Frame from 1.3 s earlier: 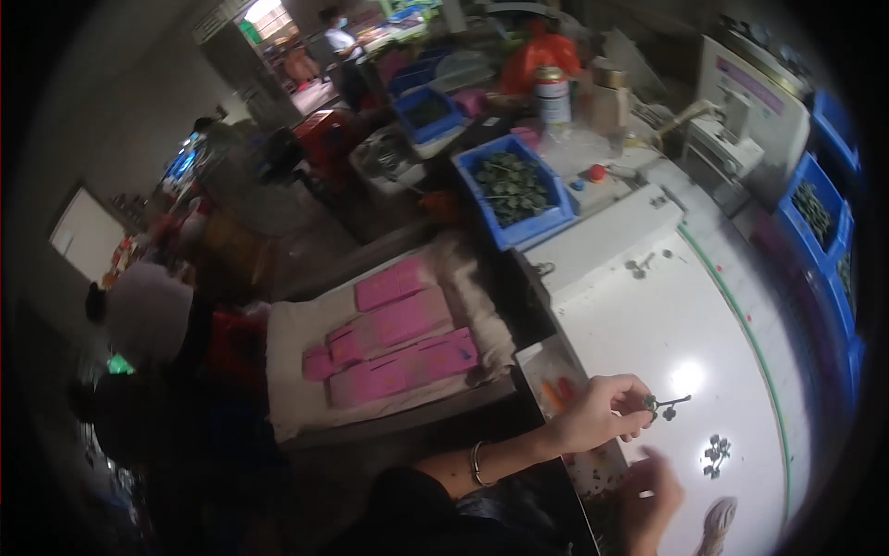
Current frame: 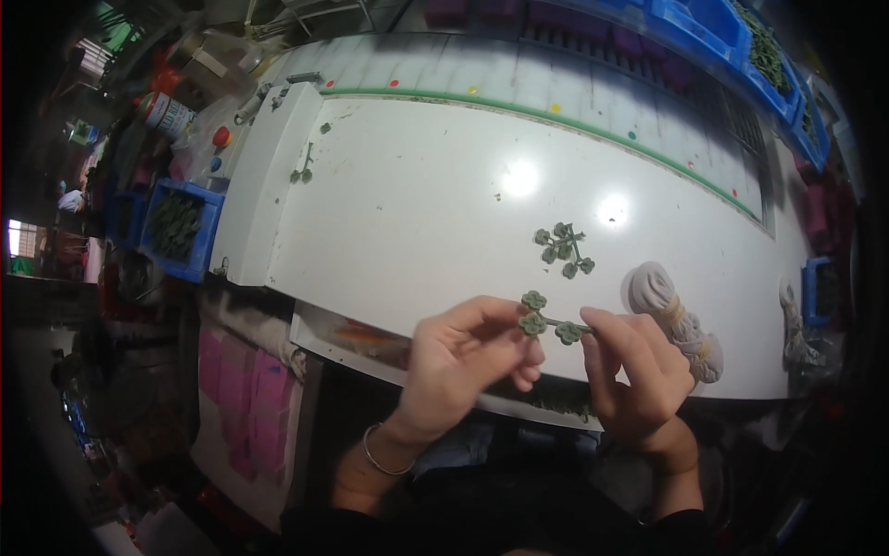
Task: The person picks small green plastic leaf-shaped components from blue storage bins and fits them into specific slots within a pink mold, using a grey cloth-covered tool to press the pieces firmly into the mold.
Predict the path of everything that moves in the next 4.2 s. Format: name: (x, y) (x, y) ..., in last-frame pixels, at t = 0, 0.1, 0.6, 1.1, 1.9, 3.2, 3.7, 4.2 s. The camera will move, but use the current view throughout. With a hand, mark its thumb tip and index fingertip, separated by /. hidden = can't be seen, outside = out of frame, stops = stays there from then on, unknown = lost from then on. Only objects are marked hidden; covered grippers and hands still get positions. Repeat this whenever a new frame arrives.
green plastic three-leaf sprig: (550, 321) (546, 316) (540, 293) (542, 319) (503, 290) (486, 282) stops
green plastic three-leaf sprig: (575, 257) (575, 257) (575, 257) (575, 257) (569, 264) (559, 300) (587, 329) (587, 327)
left hand: (514, 336)/(535, 318) (550, 349)/(557, 324) (550, 315)/(555, 307) (551, 343)/(554, 324) (513, 314)/(499, 270) (544, 303)/(552, 270) (573, 339)/(584, 301) (578, 338)/(584, 306)
right hand: (587, 336)/(593, 309) (584, 333)/(590, 306) (575, 327)/(575, 295) (573, 341)/(564, 360) (597, 272)/(580, 242) (597, 320)/(598, 297) (612, 348)/(625, 334) (610, 356)/(628, 337)

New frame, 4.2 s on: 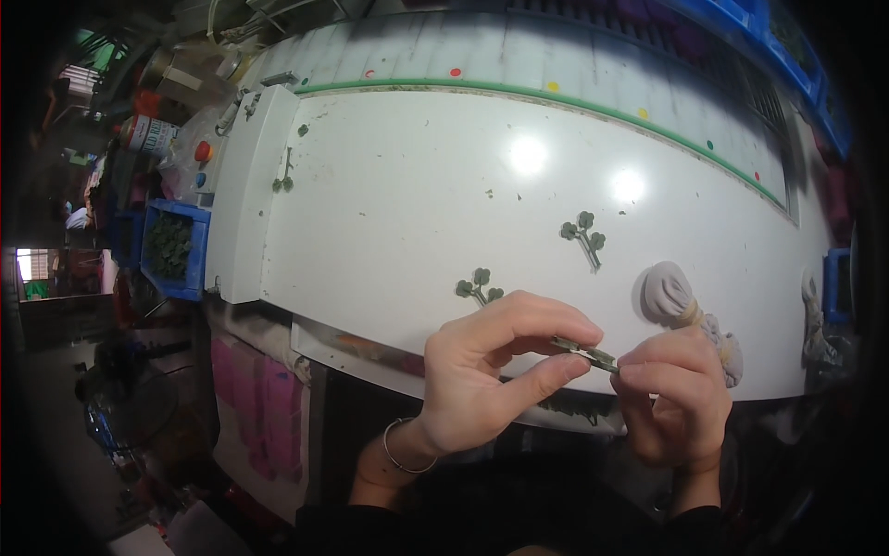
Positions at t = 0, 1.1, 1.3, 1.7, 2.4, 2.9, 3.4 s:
green plastic three-leaf sprig: (585, 354) (575, 365) (574, 365) (563, 366) (560, 385) (563, 390) (576, 384)
left hand: (576, 363)/(583, 327) (578, 383)/(581, 349) (574, 381)/(577, 349) (563, 376)/(571, 351) (564, 403)/(587, 384) (564, 404)/(588, 387) (583, 400)/(589, 337)
right hand: (613, 378)/(630, 370) (604, 375)/(624, 365) (600, 376)/(623, 358) (574, 446)/(615, 453) (572, 454)/(619, 457) (571, 457)/(618, 458) (591, 401)/(608, 385)

